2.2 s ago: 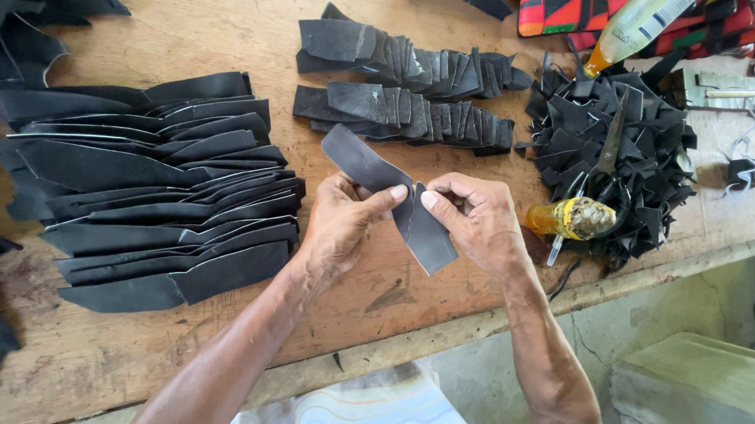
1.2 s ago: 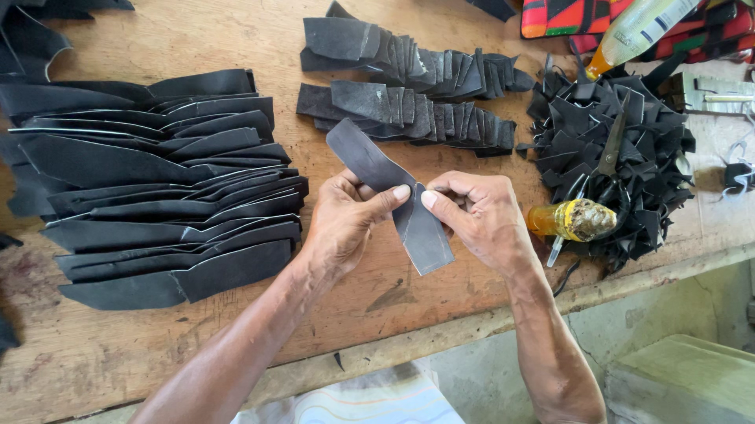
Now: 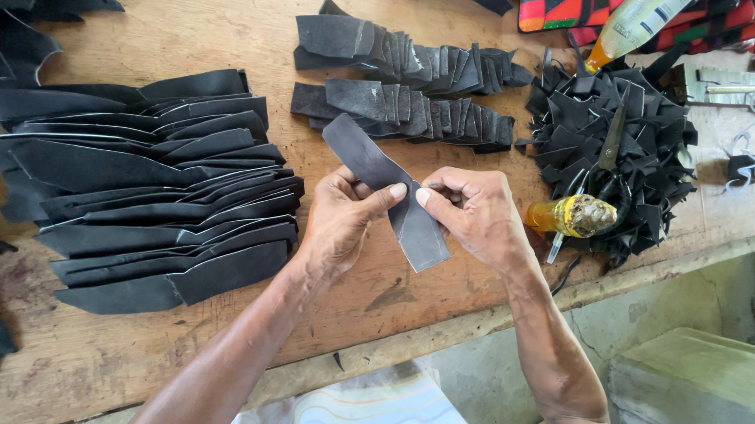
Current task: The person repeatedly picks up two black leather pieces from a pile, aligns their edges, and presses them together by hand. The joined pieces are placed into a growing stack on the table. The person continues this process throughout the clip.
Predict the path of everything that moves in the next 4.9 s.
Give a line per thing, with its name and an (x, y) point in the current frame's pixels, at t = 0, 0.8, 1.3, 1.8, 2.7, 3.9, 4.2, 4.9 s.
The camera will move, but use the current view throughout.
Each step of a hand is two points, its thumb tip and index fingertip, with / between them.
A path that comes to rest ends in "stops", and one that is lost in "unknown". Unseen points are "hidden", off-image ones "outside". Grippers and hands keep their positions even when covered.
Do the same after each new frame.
joined black leather strip: (392, 187) (400, 185) (403, 185) (404, 186) (410, 201) (425, 176) (427, 186) (426, 188)
left hand: (399, 191)/(394, 173) (398, 183)/(393, 180) (398, 185)/(394, 174) (395, 180)/(395, 172) (408, 201)/(407, 190) (410, 201)/(416, 184) (408, 201)/(416, 188) (413, 214)/(412, 185)
right hand: (420, 194)/(416, 197) (443, 211)/(435, 199) (448, 206)/(438, 197) (449, 206)/(436, 196) (433, 209)/(424, 206) (442, 195)/(439, 181) (430, 240)/(442, 185) (428, 230)/(431, 203)

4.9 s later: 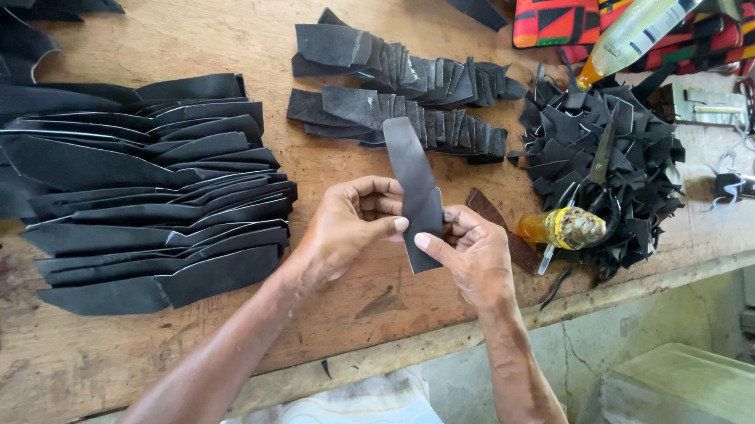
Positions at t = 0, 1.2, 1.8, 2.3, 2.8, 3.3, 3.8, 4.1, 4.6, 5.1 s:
joined black leather strip: (418, 197) (401, 238) (175, 288) (145, 292) stops
long black leather piece: hidden hidden hidden hidden hidden (379, 37) (383, 202) (380, 219) (386, 248) (382, 259)
short black leather piece: hidden hidden hidden hidden hidden hidden hidden hidden (445, 219) (421, 225)
left hand: (404, 222)/(404, 193) (383, 293)/(371, 284) (145, 331)/(82, 290) (244, 255)/(230, 209) (372, 126)/(377, 102) (373, 42)/(380, 34) (371, 168)/(368, 144) (383, 190)/(383, 161) (401, 247)/(400, 195) (393, 253)/(413, 228)
right hand: (419, 238)/(423, 211) (409, 238)/(418, 183) (258, 286)/(276, 270) (355, 208)/(369, 187) (396, 128)/(404, 99) (393, 134)/(396, 116) (420, 158)/(428, 136) (401, 222)/(407, 189) (449, 203)/(442, 192) (444, 224)/(426, 207)

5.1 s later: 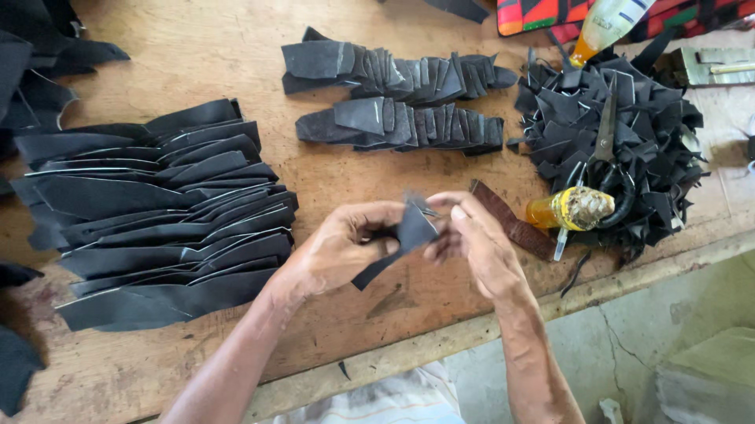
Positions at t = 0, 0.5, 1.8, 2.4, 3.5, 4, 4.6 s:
short black leather piece: (425, 219) (473, 191) (450, 201) (443, 197) (434, 197) stops
left hand: (396, 248)/(415, 222) (397, 241)/(403, 227) (395, 236)/(403, 221) (393, 228)/(402, 212) (399, 223)/(406, 212) stops
right hand: (446, 216)/(428, 202) (467, 209)/(476, 183) (445, 208)/(437, 189) (434, 214)/(429, 190) (425, 212)/(423, 198) (424, 213)/(422, 199) (418, 217)/(418, 205)

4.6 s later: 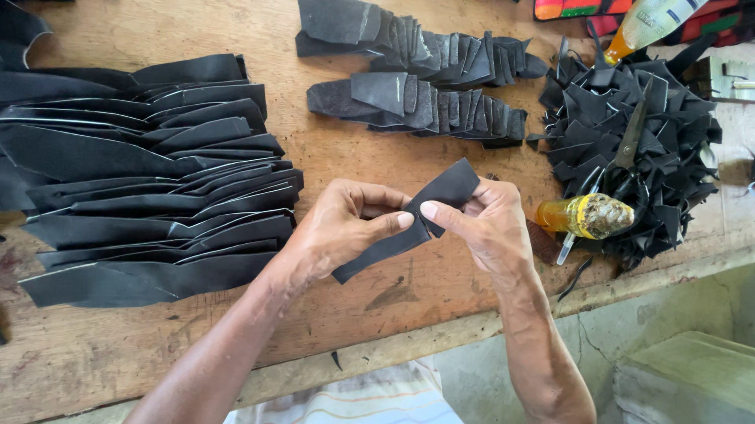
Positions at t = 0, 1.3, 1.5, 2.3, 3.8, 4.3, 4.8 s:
long black leather piece: (381, 246) (448, 251) (475, 259) (489, 201) (492, 192) stops
short black leather piece: (446, 193) (385, 182) (394, 215) (400, 215) (404, 208) stops
left hand: (409, 221)/(416, 209) (398, 194)/(393, 166) (404, 233)/(410, 205) (414, 212)/(426, 208) (420, 209)/(426, 198) (423, 207)/(432, 196) (420, 202)/(430, 194)
right hand: (429, 210)/(430, 196) (427, 232)/(424, 202) (455, 244)/(445, 219) (444, 212)/(450, 192) (443, 197)/(448, 186) (445, 193)/(452, 182) (436, 191)/(443, 183)

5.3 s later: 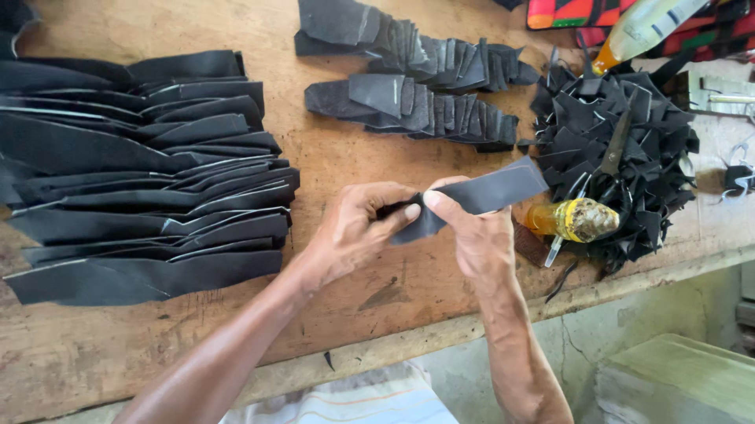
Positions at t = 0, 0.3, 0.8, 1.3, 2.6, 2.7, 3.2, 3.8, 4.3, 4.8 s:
long black leather piece: (486, 193) (507, 194) (493, 197) (477, 178) (191, 238) (104, 285) (134, 249) (181, 210) (151, 229) (151, 229)
short black leather piece: (405, 220) (416, 217) (408, 221) (395, 221) (308, 266) (254, 270) (280, 217) stops
long tapered black leather piece: (328, 99) (328, 99) (328, 99) (328, 99) (328, 99) (328, 99) (328, 99) hidden hidden (418, 141)
left hand: (416, 213)/(421, 202) (418, 228)/(436, 206) (421, 210)/(429, 208) (408, 195)/(415, 199) outside outside/(271, 404) (209, 271)/(189, 210) (260, 247)/(231, 157) (376, 100)/(391, 88) (416, 132)/(431, 87)
right hand: (433, 196)/(434, 190) (475, 192)/(463, 190) (450, 196)/(451, 189) (418, 218)/(424, 192) (301, 273)/(285, 258) (244, 280)/(217, 268) (179, 159)/(158, 100) (182, 48)/outside (418, 120)/(428, 80) (424, 121)/(429, 88)

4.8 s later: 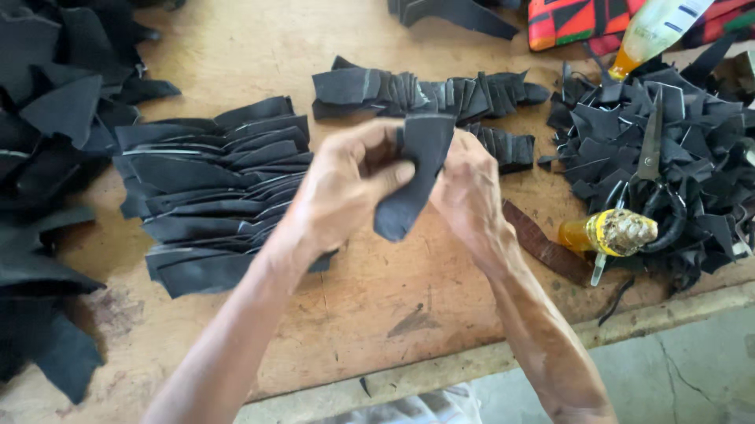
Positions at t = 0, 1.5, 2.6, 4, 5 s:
long tapered black leather piece: (413, 179) (405, 312) (410, 288) stops
short black leather piece: hidden (478, 245) (510, 239) (480, 253) (482, 252)
left hand: (413, 171)/(421, 130) (424, 309)/(450, 275) (431, 268)/(441, 259) (439, 272)/(443, 263) (434, 254)/(445, 263)
right hand: (433, 156)/(432, 127) (473, 234)/(473, 229) (502, 247)/(497, 233) (465, 257)/(464, 243) (465, 255)/(463, 245)

